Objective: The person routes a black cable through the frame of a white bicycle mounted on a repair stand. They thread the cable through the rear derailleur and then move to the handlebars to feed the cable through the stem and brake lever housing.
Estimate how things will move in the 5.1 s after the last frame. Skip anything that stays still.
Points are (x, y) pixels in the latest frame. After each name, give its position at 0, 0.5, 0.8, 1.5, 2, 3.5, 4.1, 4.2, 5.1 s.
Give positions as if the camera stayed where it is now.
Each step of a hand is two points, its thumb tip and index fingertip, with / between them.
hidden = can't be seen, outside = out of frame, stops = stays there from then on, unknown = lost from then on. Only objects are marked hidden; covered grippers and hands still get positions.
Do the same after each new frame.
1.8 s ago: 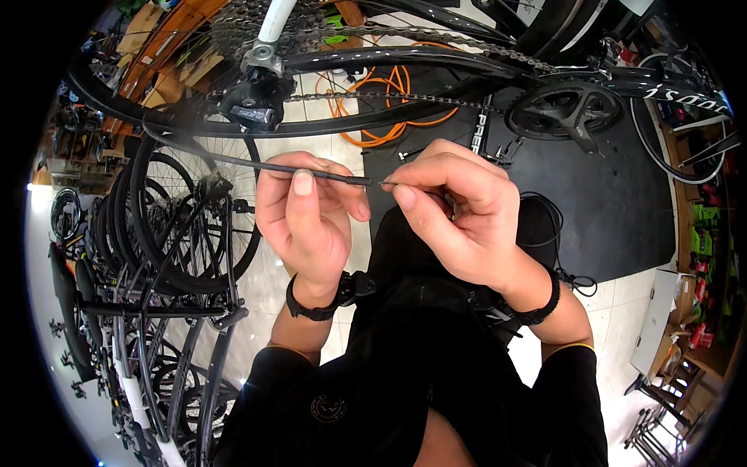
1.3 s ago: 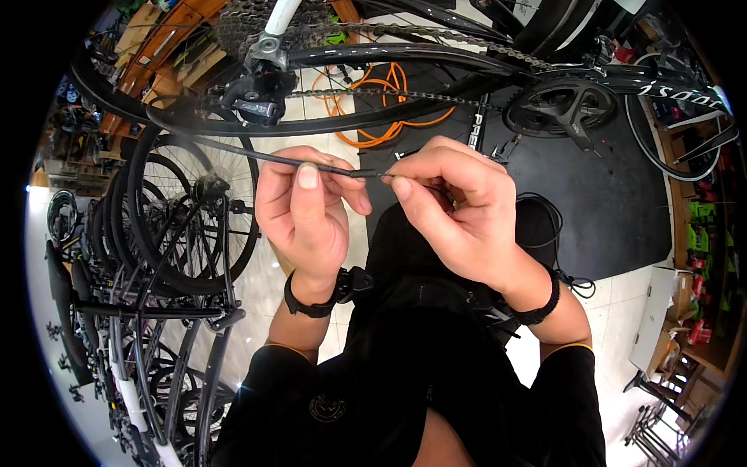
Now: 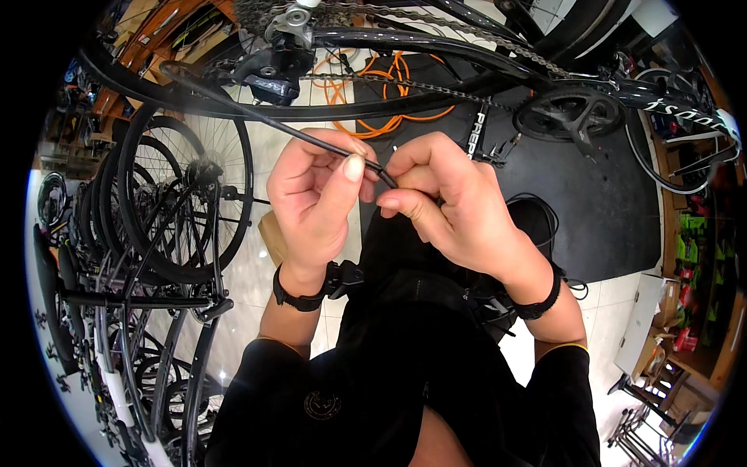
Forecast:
black cable housing: (263, 119) (253, 127) (251, 129) (252, 138) (255, 137) (250, 125) (232, 140) stops
thin steel inner cable: hidden hidden (390, 179) (383, 187) hidden hidden (388, 198) (387, 199) (381, 199)
left hand: (354, 162)/(352, 146) (349, 172)/(345, 153) (349, 170)/(347, 151) (340, 177)/(343, 158) (343, 182)/(339, 162) (361, 184)/(365, 168) (350, 190)/(354, 178) (352, 192)/(358, 180) (343, 190)/(347, 179)
right hand: (388, 191)/(403, 174) (392, 186)/(404, 176) (397, 196)/(408, 184) (388, 199)/(395, 191) (371, 208)/(394, 187) (387, 196)/(388, 199) (397, 205)/(391, 210) (395, 205)/(389, 210) (383, 207)/(377, 213)

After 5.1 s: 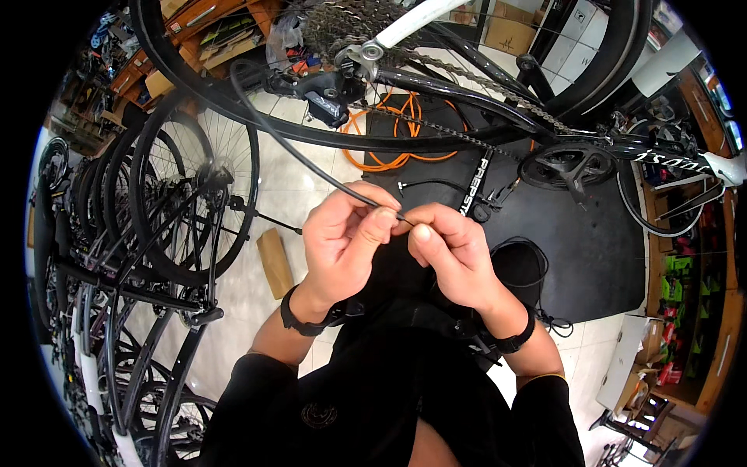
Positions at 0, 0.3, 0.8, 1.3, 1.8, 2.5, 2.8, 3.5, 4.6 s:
black cable housing: (289, 147) (283, 152) (286, 149) (294, 144) (294, 152) (306, 145) (296, 150) (299, 152) (319, 142)
left hand: (383, 211)/(387, 202) (383, 211)/(387, 201) (385, 212)/(388, 203) (389, 212)/(394, 203) (385, 219)/(391, 211) (390, 219)/(396, 212) (383, 217)/(387, 210) (386, 218)/(390, 211) (400, 226)/(404, 221)
right hand: (413, 231)/(404, 237) (420, 229)/(414, 236) (422, 232)/(414, 240) (417, 229)/(408, 234) (416, 226)/(412, 230) (419, 231)/(415, 235) (419, 239)/(415, 240) (425, 239)/(421, 243) (420, 235)/(411, 236)

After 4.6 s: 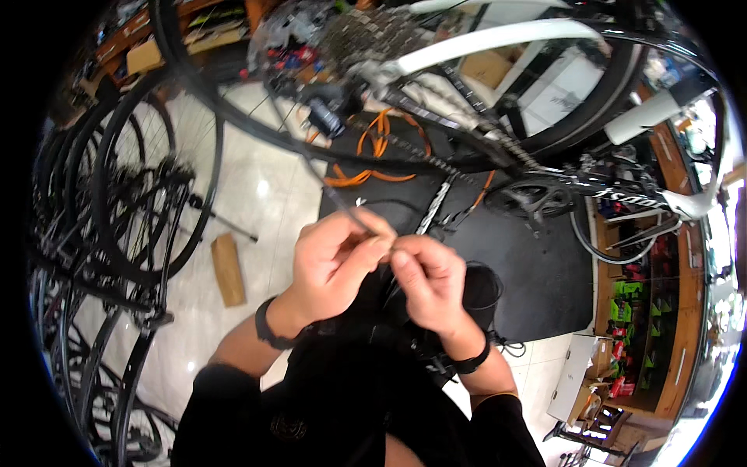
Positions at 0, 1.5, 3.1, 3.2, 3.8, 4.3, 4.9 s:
black cable housing: (306, 158) (285, 161) (281, 153) (282, 152) (253, 205) (251, 215) (238, 247)
thin steel inner cable: hidden (392, 252) hidden hidden hidden hidden (348, 246)
left hand: (378, 245)/(381, 241) (374, 241)/(377, 232) (383, 244)/(384, 237) (382, 245)/(383, 238) (366, 257)/(371, 250) (358, 257)/(362, 251) (333, 244)/(334, 236)
right hand: (394, 255)/(384, 255) (403, 262)/(395, 260) (395, 256)/(391, 257) (395, 257)/(391, 258) (386, 266)/(383, 266) (380, 265)/(377, 270) (357, 252)/(356, 247)

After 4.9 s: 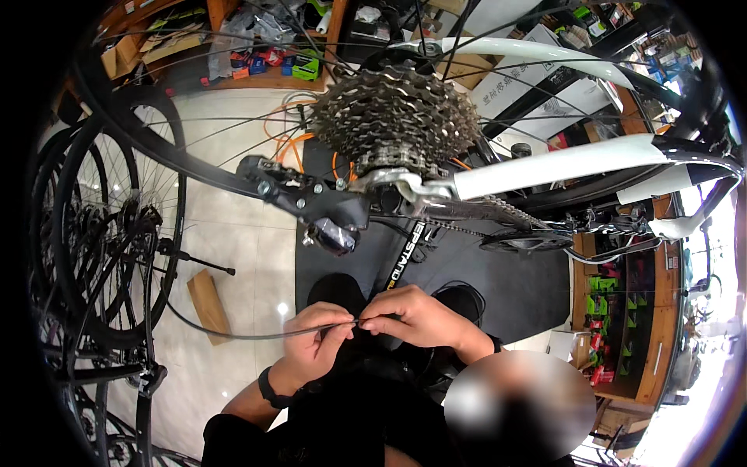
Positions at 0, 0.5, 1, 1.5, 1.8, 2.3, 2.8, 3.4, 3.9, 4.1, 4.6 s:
black cable housing: (239, 337) (238, 311) (300, 302) (289, 369) (305, 338) (292, 270) (268, 236) (273, 254) (263, 248) (248, 257) (249, 291)
thin steel inner cable: (360, 321) (363, 284) hidden hidden hidden hidden hidden (198, 302) (185, 337) (200, 345) (177, 359)
left hand: (344, 322)/(345, 314) (340, 298)/(342, 290) (293, 292)/(318, 272) (162, 310)/(177, 311) (159, 306)/(174, 302) (220, 284)/(214, 273) (205, 297)/(215, 292) (195, 298)/(211, 314) (175, 315)/(196, 327) (185, 341)/(213, 340) (160, 361)/(185, 363)
right hand: (370, 328)/(367, 320) (379, 291)/(378, 285) (401, 307)/(405, 296) (391, 321)/(396, 313) (424, 315)/(429, 310) (416, 277)/(417, 261) (375, 230)/(387, 210) (379, 226)/(389, 205) (392, 213)/(404, 201) (361, 234)/(374, 213) (385, 240)/(382, 227)

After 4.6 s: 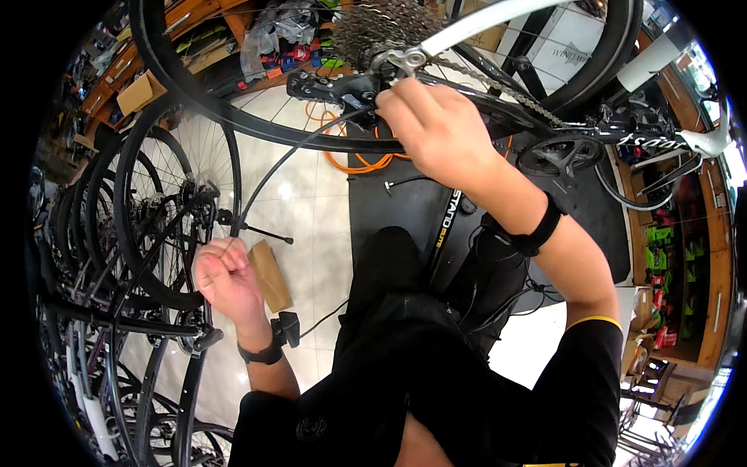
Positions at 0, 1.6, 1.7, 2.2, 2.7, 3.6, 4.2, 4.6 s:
black cable housing: (286, 156) (291, 124) (291, 124) (291, 124) (316, 145) (252, 45) (284, 52) (297, 49)
thin steel inner cable: (222, 259) hidden hidden hidden (280, 246) (237, 191) (236, 212) (235, 200)
left hand: (204, 256)/(229, 268) (242, 454)/(244, 457) (220, 463)/(221, 462) (267, 235)/(237, 195) (280, 247)/(280, 215) (242, 231)/(248, 218) (241, 217)/(245, 211) (244, 214)/(247, 207)
right hand: (397, 121)/(390, 106) (409, 266)/(401, 253) (402, 269)/(394, 256) (329, 238)/(319, 220) (270, 277)/(270, 266) (216, 190)/(216, 178) (234, 209)/(228, 199) (232, 194)/(229, 186)

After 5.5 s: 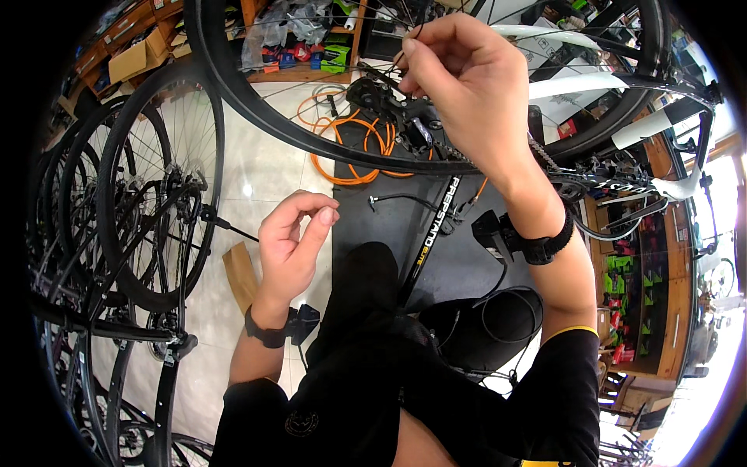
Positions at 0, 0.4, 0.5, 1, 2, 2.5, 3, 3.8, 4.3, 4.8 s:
thin steel inner cable: (373, 99) (373, 102) (373, 104) (370, 123) (371, 168) hidden hidden hidden hidden hidden
left hand: (330, 214)/(334, 206) (329, 212)/(332, 205) (329, 212)/(334, 204) (343, 191)/(347, 181) (357, 202)/(360, 194) (351, 213)/(354, 208) (360, 222)/(363, 220) (358, 224)/(360, 223) (355, 224)/(357, 221) (349, 223)/(351, 219)
right hand: (411, 48)/(412, 48) (403, 55)/(410, 53) (402, 58)/(410, 57) (403, 74)/(410, 73) (385, 93)/(387, 84) (484, 108)/(493, 80) (513, 101)/(519, 84) (520, 102)/(524, 86) (554, 123)/(565, 102) (555, 125)/(569, 92)

